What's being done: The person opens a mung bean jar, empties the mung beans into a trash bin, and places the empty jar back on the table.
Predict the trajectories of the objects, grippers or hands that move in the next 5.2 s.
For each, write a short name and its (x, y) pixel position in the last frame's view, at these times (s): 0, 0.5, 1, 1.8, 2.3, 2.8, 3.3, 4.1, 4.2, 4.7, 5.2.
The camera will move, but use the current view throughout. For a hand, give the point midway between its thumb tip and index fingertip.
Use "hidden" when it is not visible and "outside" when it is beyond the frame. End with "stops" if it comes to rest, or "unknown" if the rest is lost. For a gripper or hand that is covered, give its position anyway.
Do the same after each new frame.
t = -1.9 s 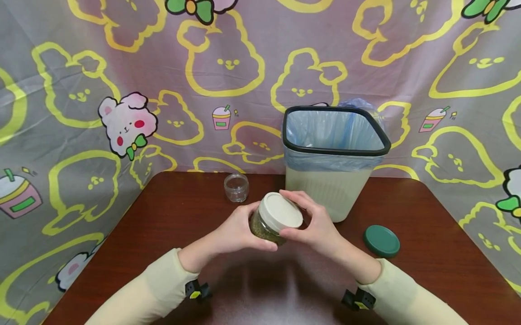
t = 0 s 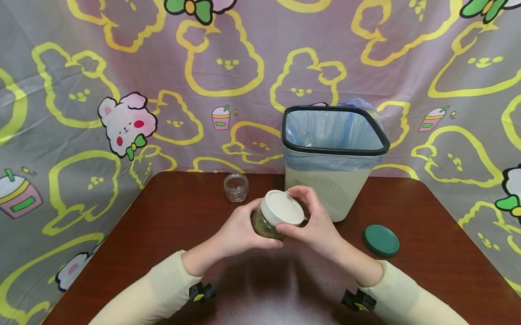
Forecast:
cream-white jar lid: (283, 208) (281, 205) (284, 206) (285, 205) (285, 206) (287, 210) (286, 210) (285, 209) (285, 210) (287, 218) (287, 213)

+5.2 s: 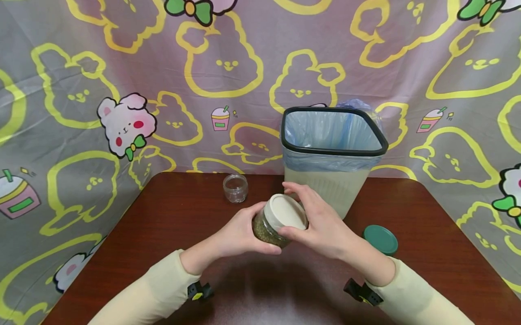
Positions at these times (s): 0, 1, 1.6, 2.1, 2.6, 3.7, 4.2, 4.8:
clear mung bean jar: (269, 227) (269, 227) (263, 220) (255, 215) (254, 215) (256, 215) stops
cream-white jar lid: (287, 213) (288, 216) (299, 210) (302, 239) (302, 249) (303, 254) stops
left hand: (280, 228) (280, 229) (267, 226) (259, 220) (258, 220) (259, 220) stops
right hand: (280, 208) (283, 213) (298, 208) (297, 238) (297, 249) (298, 254) (299, 254) (302, 226)

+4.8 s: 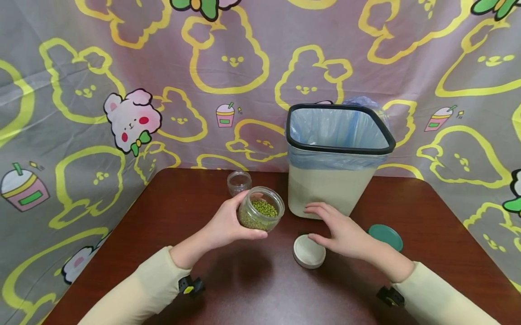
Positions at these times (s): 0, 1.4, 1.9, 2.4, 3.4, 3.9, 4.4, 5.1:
clear mung bean jar: (260, 209) (259, 187) (257, 160) (258, 128) (294, 79) (312, 70) (322, 79) (320, 83)
left hand: (264, 214) (263, 191) (261, 166) (263, 134) (297, 88) (315, 79) (324, 86) (321, 85)
right hand: (306, 224) (355, 153) (359, 158) stops

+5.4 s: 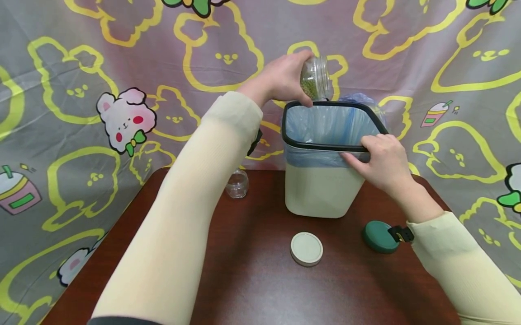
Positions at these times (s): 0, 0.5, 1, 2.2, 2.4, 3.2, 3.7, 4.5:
left hand: (316, 82) (314, 86) (309, 84) (305, 83) stops

